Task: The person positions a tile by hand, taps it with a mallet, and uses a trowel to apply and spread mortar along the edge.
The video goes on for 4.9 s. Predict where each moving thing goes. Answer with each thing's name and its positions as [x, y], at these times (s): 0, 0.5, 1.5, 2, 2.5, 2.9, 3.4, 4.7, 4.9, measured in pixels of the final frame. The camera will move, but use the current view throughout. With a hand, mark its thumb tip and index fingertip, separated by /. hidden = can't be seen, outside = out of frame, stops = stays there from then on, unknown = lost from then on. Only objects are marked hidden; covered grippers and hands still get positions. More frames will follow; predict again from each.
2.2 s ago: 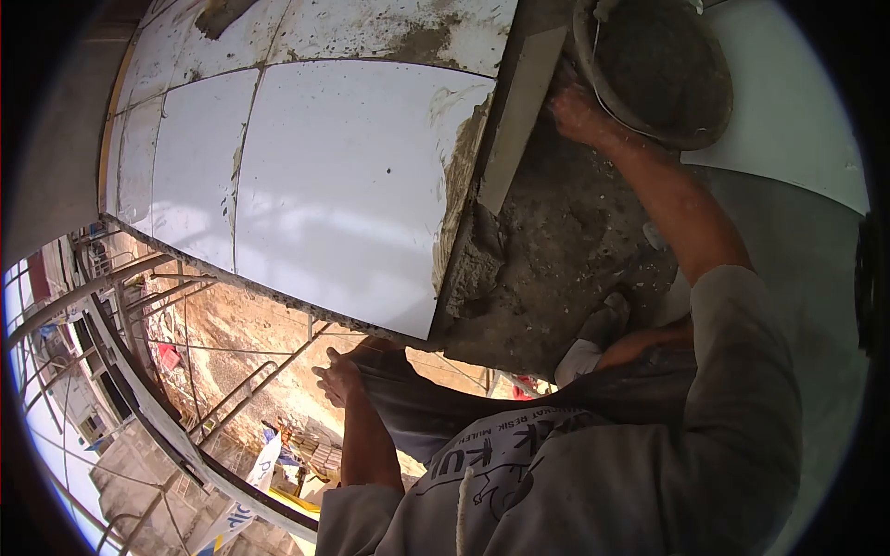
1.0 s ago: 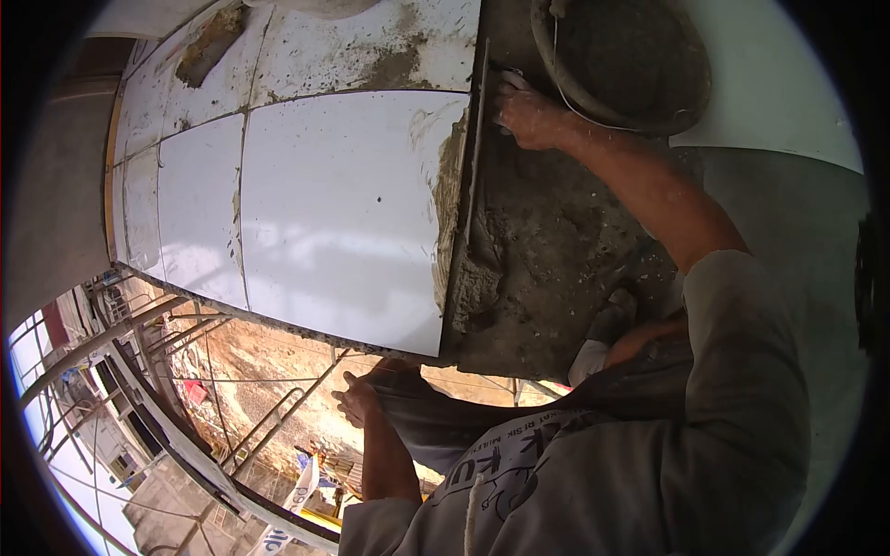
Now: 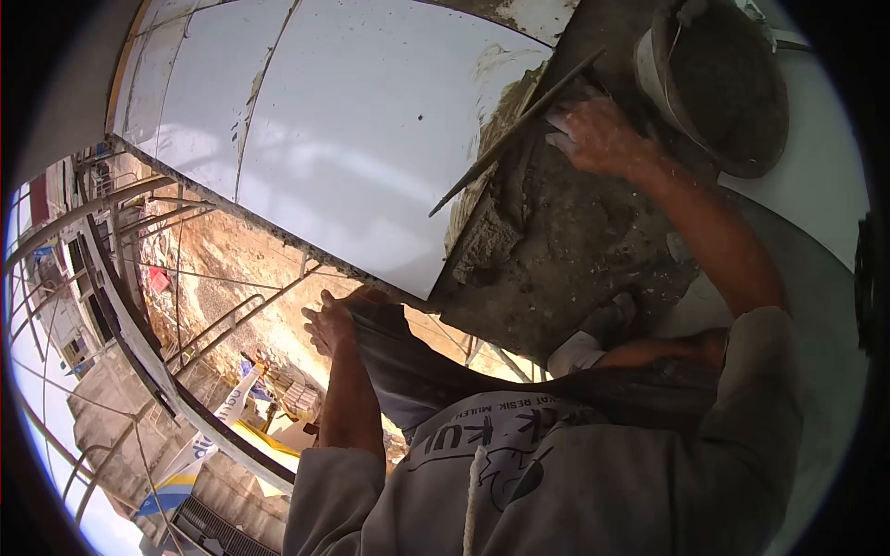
long rectangular metal trowel: [517, 131] [549, 222] [483, 250] [474, 259] [493, 233] [473, 253] [486, 241] [497, 233] [547, 187]
right hand: [554, 140]/[553, 120] [593, 241]/[585, 224] [507, 246]/[492, 233] [499, 264]/[494, 252] [521, 232]/[508, 215] [498, 255]/[488, 239] [513, 241]/[498, 226] [515, 245]/[526, 233] [564, 205]/[584, 200]

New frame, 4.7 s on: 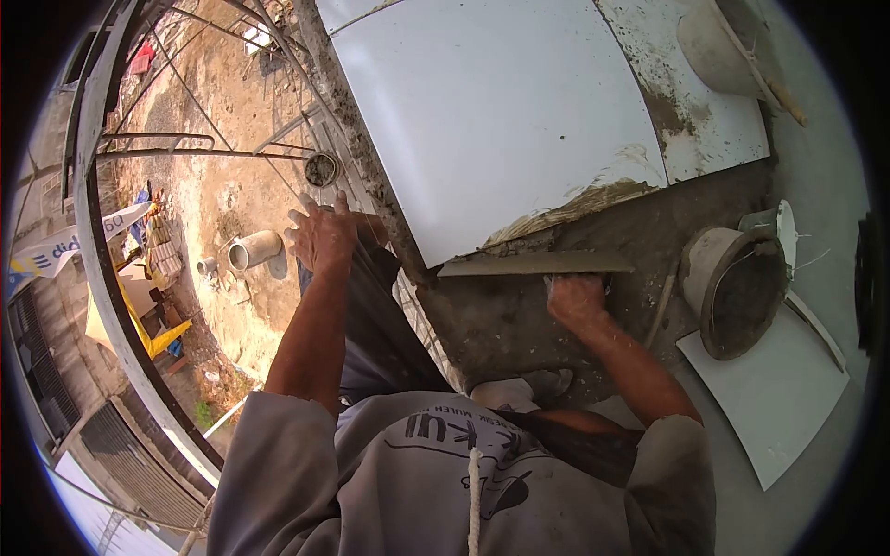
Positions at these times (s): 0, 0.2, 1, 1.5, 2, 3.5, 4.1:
long rectangular metal trowel: [535, 264] [596, 263] [546, 276] [601, 275] [582, 205] [599, 237] [598, 292]
left hand: [339, 197]/[302, 199] [340, 196]/[303, 199] [337, 185]/[301, 189] [338, 194]/[310, 192] [375, 215]/[376, 191] [344, 263]/[323, 247] [347, 220]/[324, 217]
right hand: [545, 284]/[555, 281] [600, 284]/[611, 291] [549, 304]/[571, 297] [595, 295]/[617, 277] [593, 223]/[628, 222] [608, 255]/[621, 248] [615, 314]/[624, 307]

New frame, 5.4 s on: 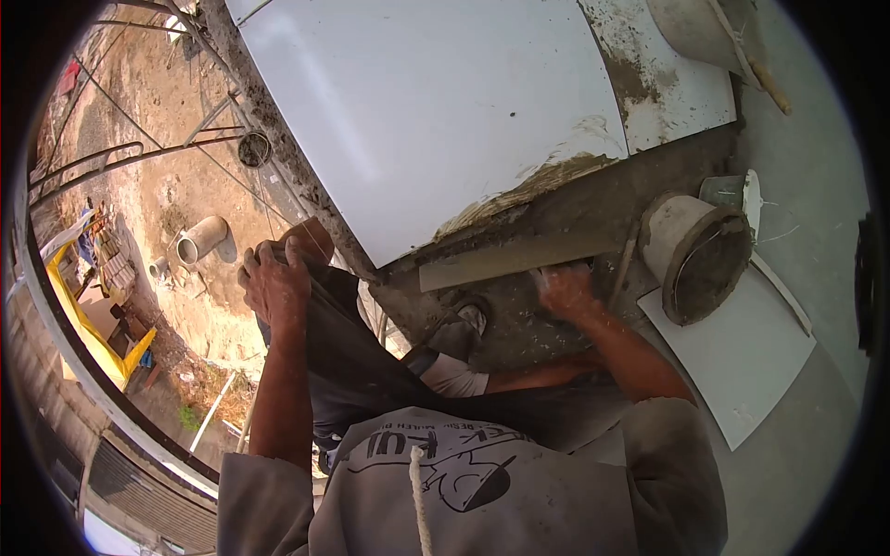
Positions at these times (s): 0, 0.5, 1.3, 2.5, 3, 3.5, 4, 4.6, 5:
long rectangular metal trowel: [517, 257] [512, 290] [504, 280] [498, 261] [512, 260] [542, 280] [514, 239] [278, 212] [217, 121]
left hand: [293, 243]/[269, 246] [293, 248]/[268, 252] [291, 252]/[267, 254] [297, 247]/[272, 253] [297, 248]/[274, 253] [291, 251]/[269, 259] [278, 254]/[256, 248] [269, 238]/[263, 238] [206, 130]/[224, 133]
right hand: [536, 274]/[539, 263] [533, 299]/[525, 280] [525, 286]/[515, 265] [498, 270]/[508, 246] [516, 274]/[525, 249] [558, 305]/[557, 285] [515, 281]/[526, 290] [298, 300]/[292, 261] [303, 296]/[299, 253]

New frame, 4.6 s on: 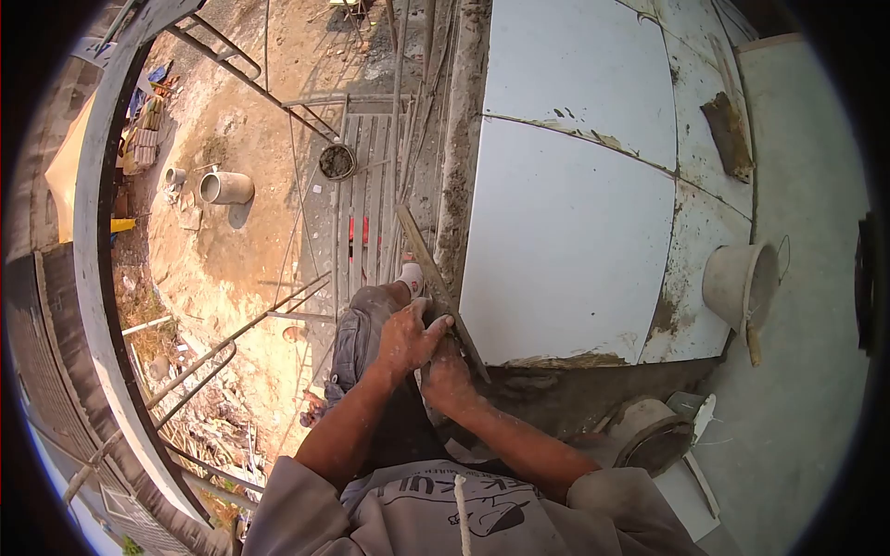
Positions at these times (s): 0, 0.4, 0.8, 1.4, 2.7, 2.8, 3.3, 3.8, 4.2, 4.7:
long rectangular metal trowel: [444, 295] [446, 192] [453, 164] [451, 151] [461, 224] [461, 231] [452, 282] [451, 315] [456, 363] [448, 328]
left hand: [448, 318]/[428, 307] [441, 195]/[438, 201] [448, 164]/[444, 165] [436, 139]/[436, 159] [444, 218]/[441, 222] [443, 230]/[443, 226] [436, 284]/[435, 276] [439, 312]/[434, 324] [442, 366]/[436, 375] [438, 350]/[437, 357]
right hand: [419, 363]/[432, 334] [460, 374]/[467, 343] [473, 364]/[480, 342] [490, 353]/[490, 336] [491, 366]/[493, 349] [492, 368]/[493, 350] [487, 377]/[487, 359] [481, 382]/[483, 363] [500, 384]/[503, 366] [479, 420]/[486, 397]

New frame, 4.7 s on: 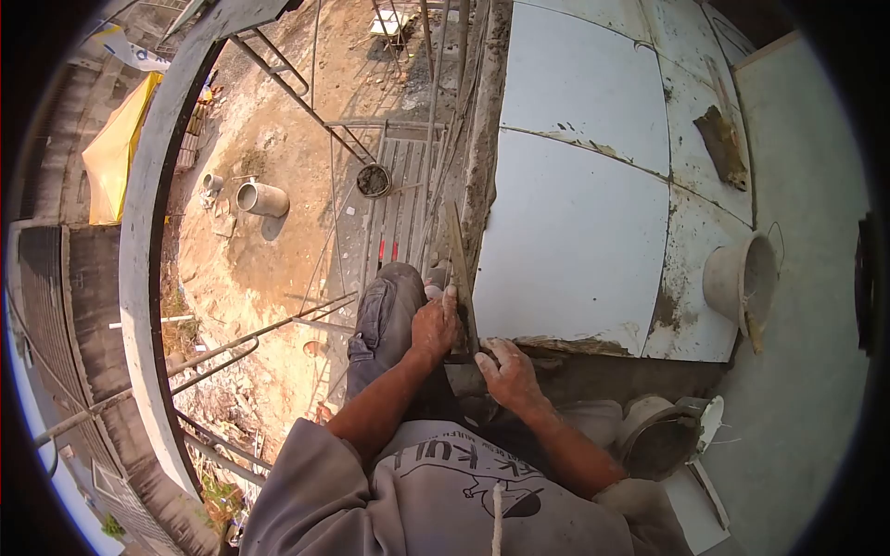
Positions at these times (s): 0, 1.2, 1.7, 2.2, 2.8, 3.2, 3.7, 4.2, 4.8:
long rectangular metal trowel: [462, 278] [464, 279] [463, 287] [456, 296] [469, 179] [489, 98] [511, 198] [514, 188] [543, 133]
left hand: [452, 291]/[451, 308] [444, 354]/[440, 368] [442, 359]/[442, 363] [442, 358]/[443, 362] [440, 344]/[440, 353] [438, 340]/[436, 349] [439, 334]/[436, 343] [436, 332]/[431, 341] [431, 335]/[427, 342]
right hand: [483, 355]/[490, 338] [456, 309]/[472, 294] [440, 311]/[451, 309] [435, 322]/[446, 319] [451, 211]/[458, 212] [484, 115]/[494, 109] [516, 191]/[547, 190] [517, 205]/[537, 196] [546, 166]/[563, 150]

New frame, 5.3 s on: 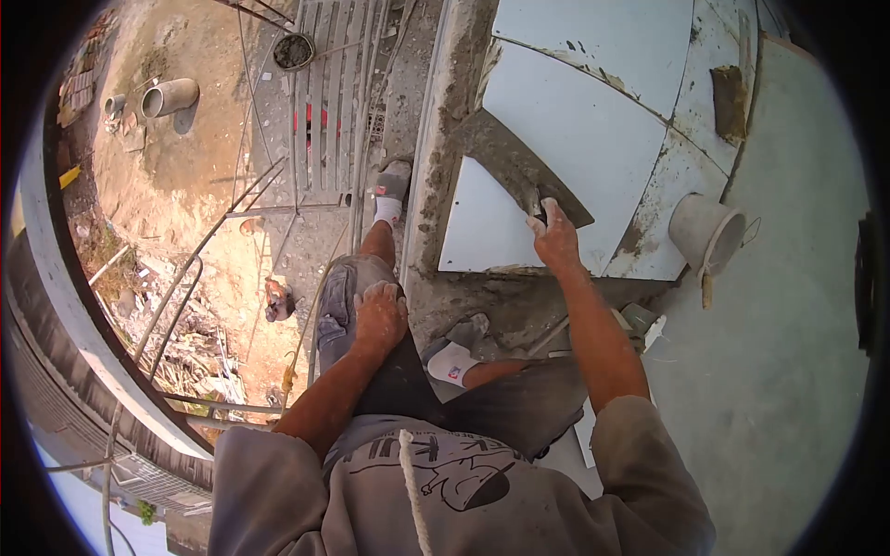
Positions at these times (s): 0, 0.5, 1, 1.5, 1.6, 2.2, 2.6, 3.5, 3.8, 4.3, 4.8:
long rectangular metal trowel: [517, 167] [513, 309] [472, 306] [490, 295] [494, 297] [528, 337] [524, 323] [481, 319] [486, 314] [471, 320] [431, 306]
left hand: [401, 302]/[395, 290] [407, 292]/[395, 272] [400, 282]/[376, 276] [411, 290]/[386, 281] [409, 289]/[385, 281] [412, 290]/[387, 282] [411, 290]/[386, 282] [425, 289]/[410, 269] [460, 289]/[439, 273] [446, 291]/[433, 283] [440, 249]/[435, 238]
right hand: [530, 220]/[544, 203] [521, 347]/[530, 333] [481, 319]/[484, 308] [493, 307]/[504, 296] [499, 308]/[510, 298] [534, 344]/[542, 332] [523, 325]/[530, 313] [469, 323]/[478, 308] [472, 315]/[482, 302] [459, 324]/[465, 310] [413, 315]/[419, 305]

